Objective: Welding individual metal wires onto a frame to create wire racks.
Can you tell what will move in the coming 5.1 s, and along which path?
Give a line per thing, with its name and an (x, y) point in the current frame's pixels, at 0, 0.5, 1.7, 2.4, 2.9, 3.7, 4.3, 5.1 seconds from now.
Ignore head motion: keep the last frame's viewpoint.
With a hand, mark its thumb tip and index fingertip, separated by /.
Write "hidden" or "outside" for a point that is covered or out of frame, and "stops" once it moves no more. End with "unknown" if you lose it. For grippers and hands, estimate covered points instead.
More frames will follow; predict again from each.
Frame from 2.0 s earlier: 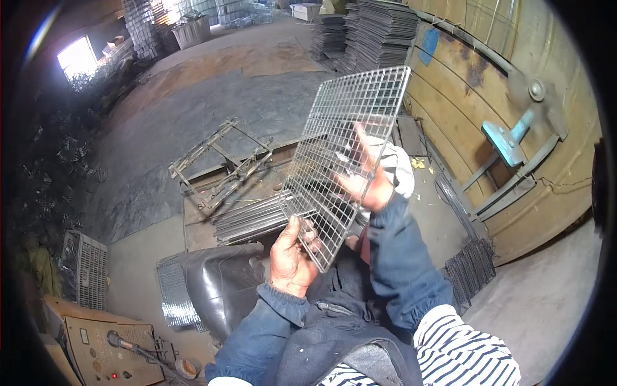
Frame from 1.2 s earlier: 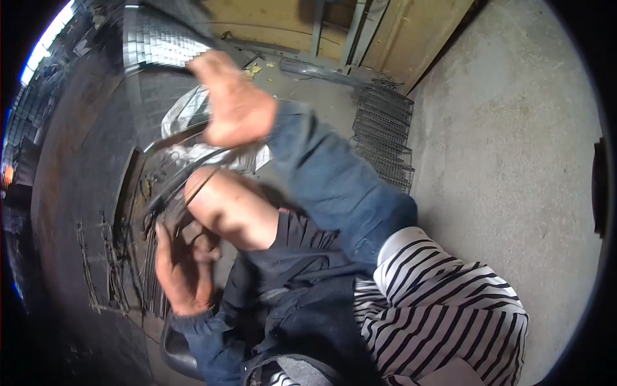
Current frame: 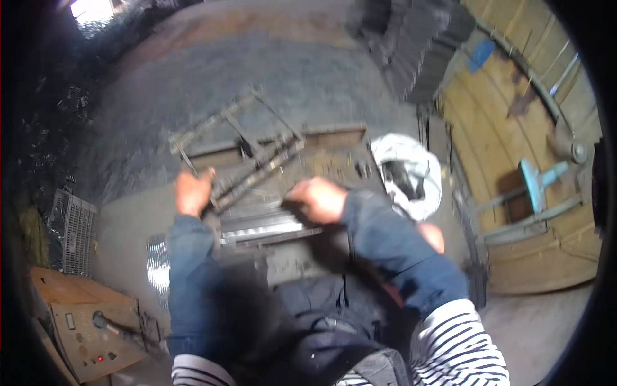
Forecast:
left hand: (211, 169)/(194, 172) (200, 168)/(190, 171) (194, 170)/(191, 176) (195, 168)/(193, 173) (197, 167)/(197, 172) (194, 160)/(187, 167) stops
right hand: (304, 209)/(291, 202) (294, 212)/(287, 207) (286, 117)/(285, 116) (287, 224)/(273, 214) (285, 213)/(275, 207) (288, 215)/(276, 206) (284, 209)/(274, 199) (297, 210)/(283, 200)

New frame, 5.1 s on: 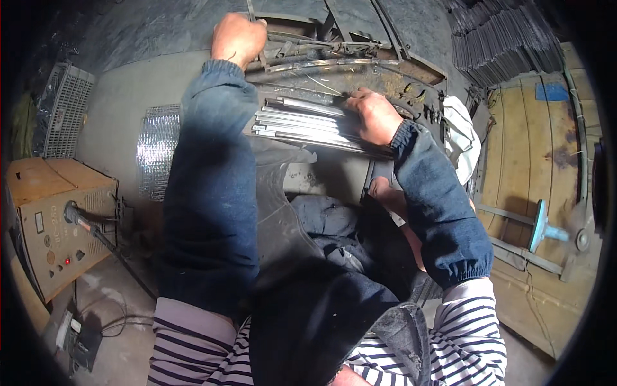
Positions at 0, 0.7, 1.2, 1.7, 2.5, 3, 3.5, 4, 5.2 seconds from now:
rotating metal welding jig: (326, 29) (324, 30) (311, 17) (308, 19) (320, 21) (304, 15) (295, 16) (314, 17) (308, 16)
thin metal bar: hidden (316, 115) (357, 7) (355, 7) stops
thin metal bar: hidden hidden hidden hidden (319, 107) (326, 20) (331, 25) (334, 19) hidden
thin metal bar: hidden hidden hidden hidden hidden hidden hidden (307, 110) (294, 31)
right hand: (357, 125)/(345, 108) (338, 136)/(346, 118) (373, 32)/(369, 12) (362, 24)/(358, 16) (343, 121)/(336, 110) (356, 45)/(349, 29) (319, 14)/(318, 4) (332, 119)/(326, 112) (285, 16)/(285, 5)

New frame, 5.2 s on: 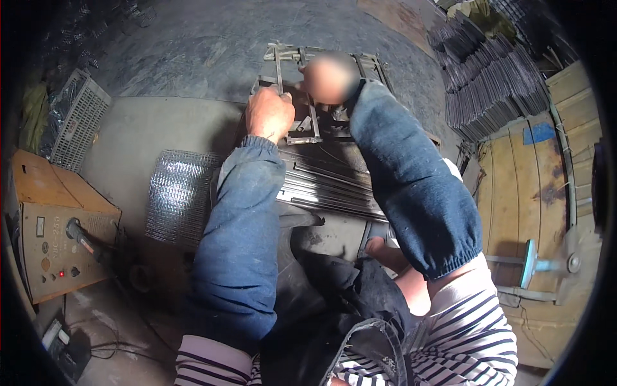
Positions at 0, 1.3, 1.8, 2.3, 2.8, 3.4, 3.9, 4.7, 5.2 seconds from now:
rotating metal welding jig: (326, 95) (324, 97) (327, 97) (327, 97) (327, 97) (326, 101) (342, 105) stops
thin metal bar: (310, 104) (302, 93) (302, 93) (302, 93) hidden hidden hidden hidden hidden
shiny wire mesh panel: (181, 196) (181, 196) (181, 196) (170, 207) (307, 80) (321, 95) (332, 96) (321, 89) (320, 90)
black welding torch: (393, 176) (393, 176) (393, 176) (393, 176) (393, 176) (393, 176) (400, 185) (412, 182) (406, 179)
left hand: (289, 95)/(278, 97) (280, 95)/(272, 101) (202, 115)/(193, 137) (169, 256)/(168, 259) (219, 82)/(224, 84) (275, 94)/(262, 103) (375, 143)/(380, 116) (353, 127)/(365, 110) (349, 128)/(364, 112)
right hand: (301, 85)/(301, 73) (330, 100)/(331, 88) (379, 85)/(380, 66) (431, 145)/(430, 131) (401, 137)/(409, 105) (385, 120)/(391, 106) (419, 209)/(421, 196) (421, 212)/(426, 192) (417, 207)/(419, 189)

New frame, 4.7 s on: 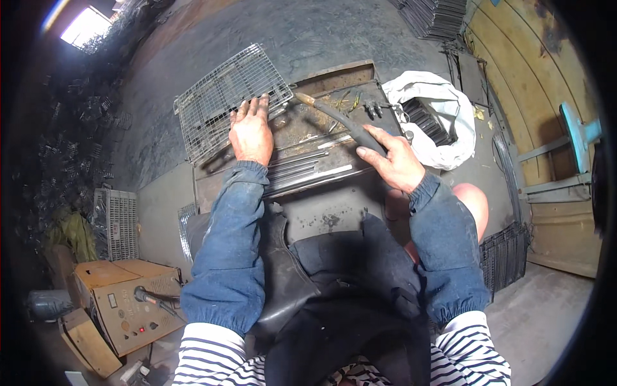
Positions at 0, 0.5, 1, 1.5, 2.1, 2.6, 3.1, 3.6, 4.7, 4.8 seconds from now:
black welding torch: (349, 125) (345, 125) (345, 127) (327, 137) (321, 141) (304, 145) (297, 152) (294, 153) (282, 168) (282, 168)
left hand: (260, 116)/(263, 96) (257, 119)/(263, 97) (263, 120)/(263, 100) (259, 122)/(254, 96) (266, 118)/(261, 97) (237, 136)/(228, 118) unknown
right hand: (362, 152)/(365, 126) (355, 149)/(358, 127) (352, 149)/(357, 126) (343, 161)/(340, 135) (333, 162)/(332, 137) (325, 166)/(322, 139) (318, 171)/(314, 146) (316, 172)/(310, 146) (307, 186)/(299, 159) (307, 186)/(298, 158)

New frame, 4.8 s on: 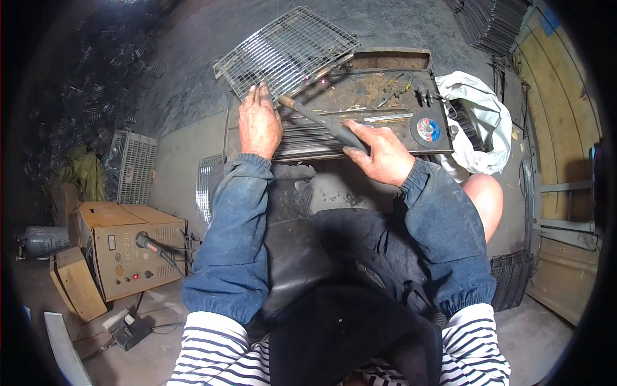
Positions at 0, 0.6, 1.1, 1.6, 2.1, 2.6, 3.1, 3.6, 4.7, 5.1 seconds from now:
rotating metal welding jig: (285, 64) (286, 65) (285, 65) (288, 62) (302, 55) stops
shiny wire mesh panel: (285, 57) (286, 58) (285, 58) (287, 56) (302, 50) stops
black welding torch: (333, 126) (334, 129) (333, 127) (358, 109) (413, 97) (394, 98) (390, 99) (387, 98) (375, 98) (372, 99)
left hand: (272, 110)/(261, 84) (272, 111)/(266, 93) (273, 108)/(263, 85) (297, 113)/(279, 87) (340, 118)/(318, 69) (322, 71)/(323, 52) (323, 69)/(323, 52) (323, 70)/(321, 51) (300, 76)/(296, 58) (302, 85)/(299, 65)
right hand: (351, 153)/(346, 123) (348, 152)/(345, 126) (350, 151)/(347, 126) (374, 139)/(375, 110) (422, 134)/(427, 107) (403, 127)/(408, 103) (398, 126)/(402, 102) (397, 125)/(399, 101) (386, 126)/(389, 101) (380, 125)/(383, 100)

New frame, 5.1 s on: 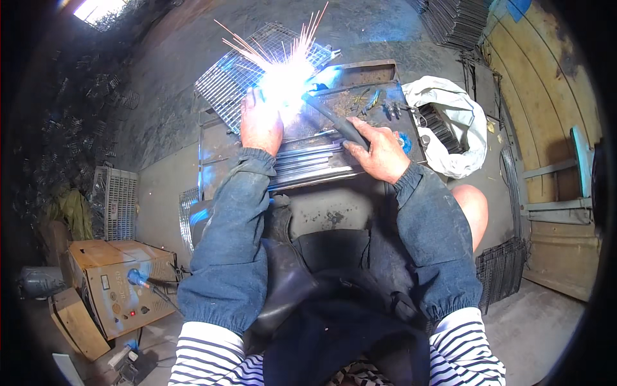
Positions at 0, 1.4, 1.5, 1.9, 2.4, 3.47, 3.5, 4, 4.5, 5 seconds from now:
rotating metal welding jig: (266, 81) (264, 77) (264, 78) (264, 78) (266, 77) (264, 77) (264, 77) (255, 86) stops
shiny wire mesh panel: (264, 76) (261, 72) (262, 72) (262, 73) (263, 71) (262, 71) (261, 71) (254, 81) stops
black welding torch: (338, 121) (322, 137) (321, 136) (324, 137) (320, 136) (327, 132) (328, 130) (365, 115) (361, 104) (359, 105)
left hand: (269, 113)/(264, 93) (254, 132)/(247, 118) (255, 132)/(248, 118) (251, 127)/(244, 106) (251, 128)/(245, 106) (252, 125)/(244, 105) (252, 125)/(243, 105) (282, 112)/(279, 87) (281, 112)/(278, 88) (287, 119)/(278, 87)
right hand: (349, 146)/(350, 120) (334, 159)/(330, 132) (334, 159)/(331, 133) (338, 159)/(334, 134) (334, 160)/(333, 134) (340, 155)/(339, 130) (341, 154)/(339, 129) (376, 145)/(382, 120) (367, 126)/(373, 106) (365, 126)/(371, 107)

